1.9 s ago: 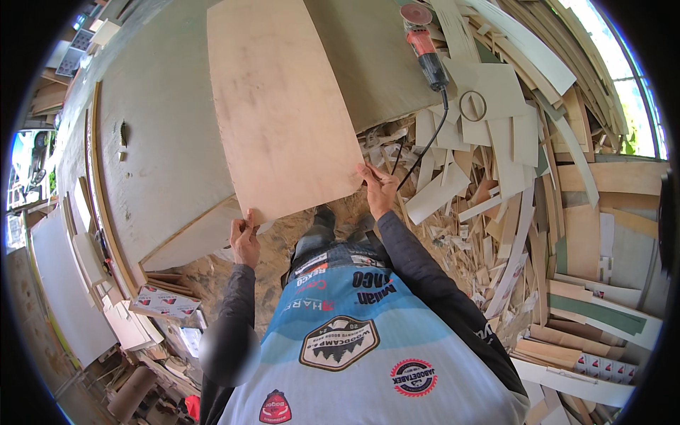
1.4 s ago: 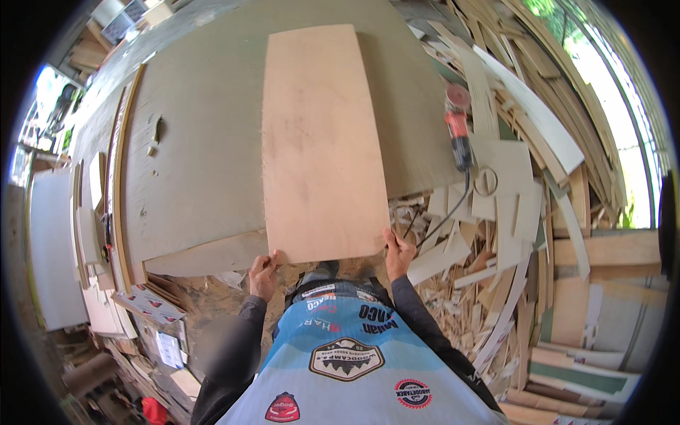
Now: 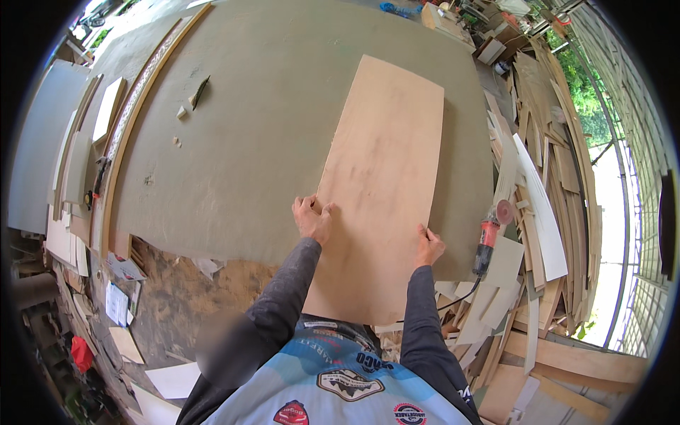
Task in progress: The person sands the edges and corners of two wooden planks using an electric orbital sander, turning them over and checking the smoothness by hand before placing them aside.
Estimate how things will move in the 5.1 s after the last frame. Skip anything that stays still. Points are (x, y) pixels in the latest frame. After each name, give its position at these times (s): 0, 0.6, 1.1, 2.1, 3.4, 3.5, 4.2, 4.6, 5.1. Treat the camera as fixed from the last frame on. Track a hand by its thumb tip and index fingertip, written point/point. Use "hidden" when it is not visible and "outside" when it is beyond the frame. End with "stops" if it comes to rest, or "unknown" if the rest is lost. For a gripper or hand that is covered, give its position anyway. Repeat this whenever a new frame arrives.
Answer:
light plywood planks with rounded corner: (380, 175) (378, 164) (378, 155) (383, 160) (372, 199) (374, 200) stops
left hand: (331, 206)/(315, 197) (351, 92)/(343, 81) (367, 64)/(364, 64) (435, 100)/(429, 90) (284, 306)/(285, 280) (282, 302)/(285, 278) (274, 287)/(288, 271) (275, 288)/(286, 271) (276, 292)/(286, 271)
right hand: (417, 224)/(425, 228) (423, 179)/(426, 185) (425, 185)/(429, 186) (419, 187)/(424, 184) (400, 273)/(408, 263) (393, 290)/(402, 279) (383, 298)/(386, 292) (382, 297)/(384, 292) (388, 298)/(389, 295)

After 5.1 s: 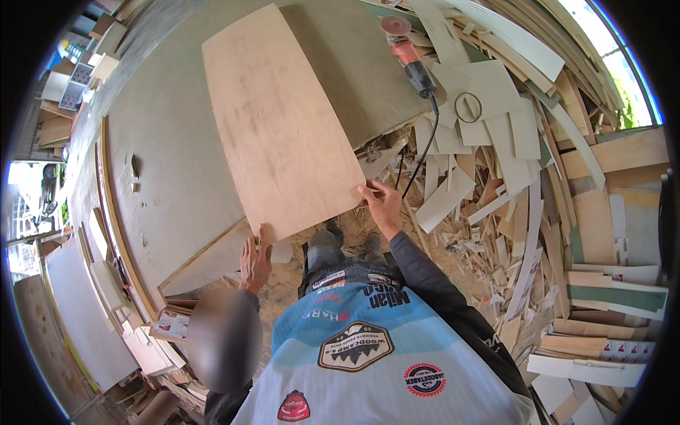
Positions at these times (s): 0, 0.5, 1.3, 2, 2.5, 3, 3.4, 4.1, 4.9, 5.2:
red and black electric sander: (407, 54) (407, 54) (407, 54) (408, 54) (403, 57) (436, 115) (420, 262) (393, 300) (394, 279) (396, 276)
left hand: (269, 249)/(259, 225) (342, 219)/(346, 176) (341, 223)/(358, 183) (342, 221)/(360, 186) (341, 225)/(360, 190) (343, 220)/(367, 179) (353, 214)/(377, 168) (351, 305)/(372, 278) (339, 286)/(360, 269) (339, 282)/(357, 271)
right hand: (364, 184)/(369, 182) (424, 143)/(419, 142) (431, 111)/(427, 115) (418, 88)/(426, 86) (398, 81)/(419, 71) (415, 141)/(442, 134) (403, 262)/(424, 255) (397, 296)/(401, 288) (396, 270)/(400, 266) (397, 268)/(400, 264)

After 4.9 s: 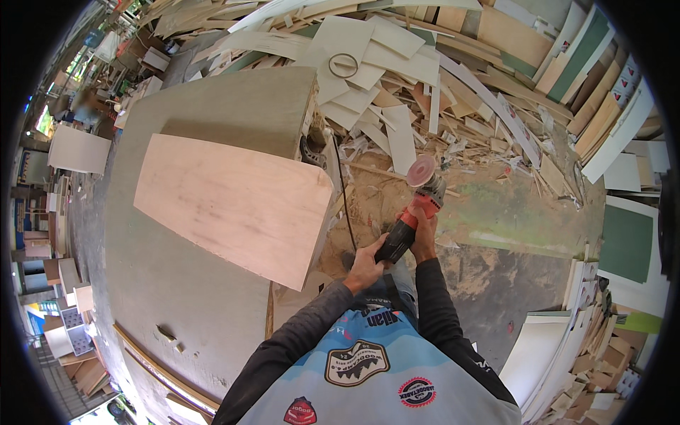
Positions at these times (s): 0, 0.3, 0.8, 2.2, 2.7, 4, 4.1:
red and black electric sander: (415, 212) (415, 210) (413, 224) (365, 237) (361, 239) (366, 232) (365, 231)
left hand: (387, 264)/(389, 236) (384, 262)/(387, 240) (277, 139)/(275, 143) (295, 156)/(278, 166) stops
right hand: (412, 207)/(412, 204) (412, 206)/(412, 203) (406, 230)/(415, 221) (356, 251)/(378, 223) (349, 253)/(371, 229) (357, 246)/(374, 222) (356, 245)/(374, 222)

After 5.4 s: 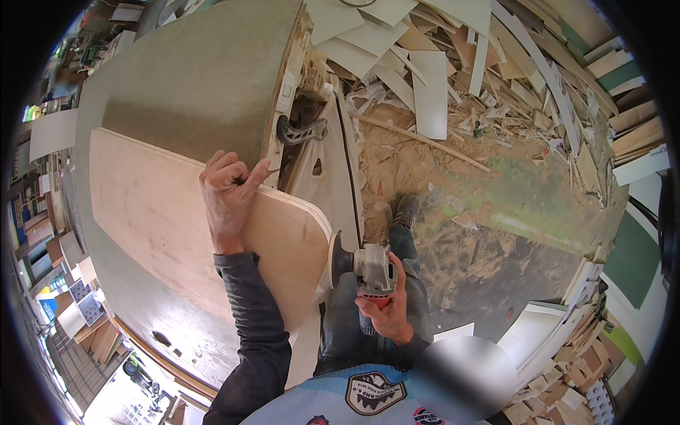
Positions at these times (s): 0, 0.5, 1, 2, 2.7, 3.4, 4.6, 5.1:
red and black electric sander: (375, 286) (364, 290) (360, 286) (373, 281) (374, 279) (371, 284) (382, 257) (382, 268)
right hand: (359, 296)/(389, 254) (346, 297)/(386, 260) (343, 293)/(382, 260) (358, 289)/(387, 253) (359, 288)/(388, 247) (356, 297)/(383, 256) (368, 273)/(395, 228) (368, 286)/(390, 237)

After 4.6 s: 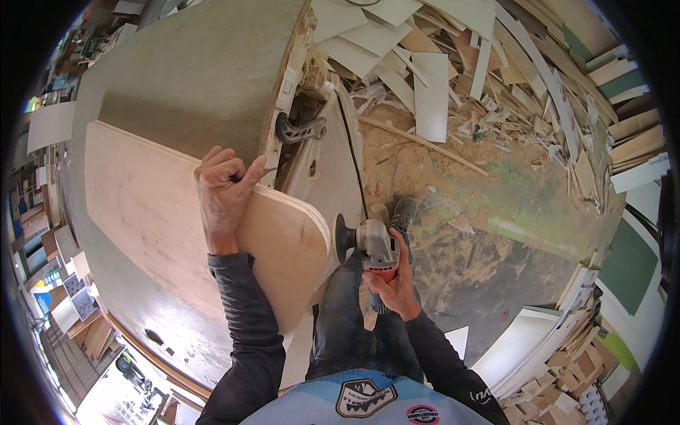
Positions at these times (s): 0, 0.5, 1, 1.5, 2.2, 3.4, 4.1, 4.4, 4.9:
red and black electric sander: (379, 260) (379, 272) (384, 273) (388, 258) (388, 263) (394, 253) (394, 247) (390, 227) (389, 224)
right hand: (365, 276)/(393, 231) (365, 289)/(388, 240) (373, 289)/(391, 237) (375, 278)/(393, 226) (377, 283)/(395, 225) (383, 272)/(397, 212) (385, 270)/(395, 205) (383, 253)/(390, 196) (384, 250)/(387, 191)

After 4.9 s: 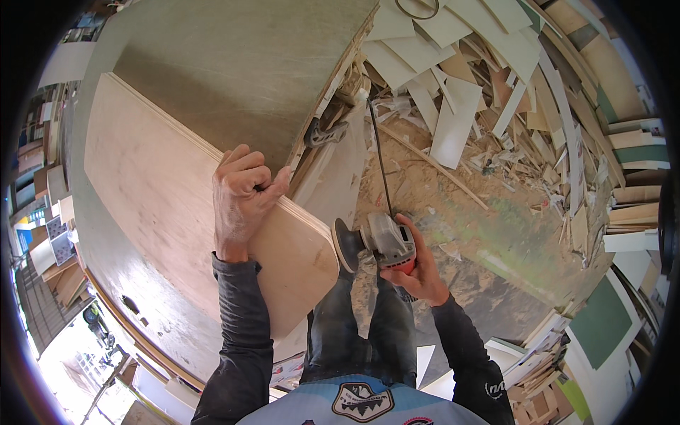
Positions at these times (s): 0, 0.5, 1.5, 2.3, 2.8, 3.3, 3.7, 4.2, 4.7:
red and black electric sander: (394, 251) (401, 255) (398, 219) (403, 230) (409, 247) (402, 233) (406, 250) (401, 272) (405, 250)
right hand: (385, 275)/(399, 218) (392, 281)/(403, 219) (398, 247)/(388, 180) (401, 260)/(397, 192) (405, 275)/(405, 210) (400, 262)/(397, 196) (398, 276)/(404, 209) (391, 295)/(407, 235) (396, 275)/(405, 213)

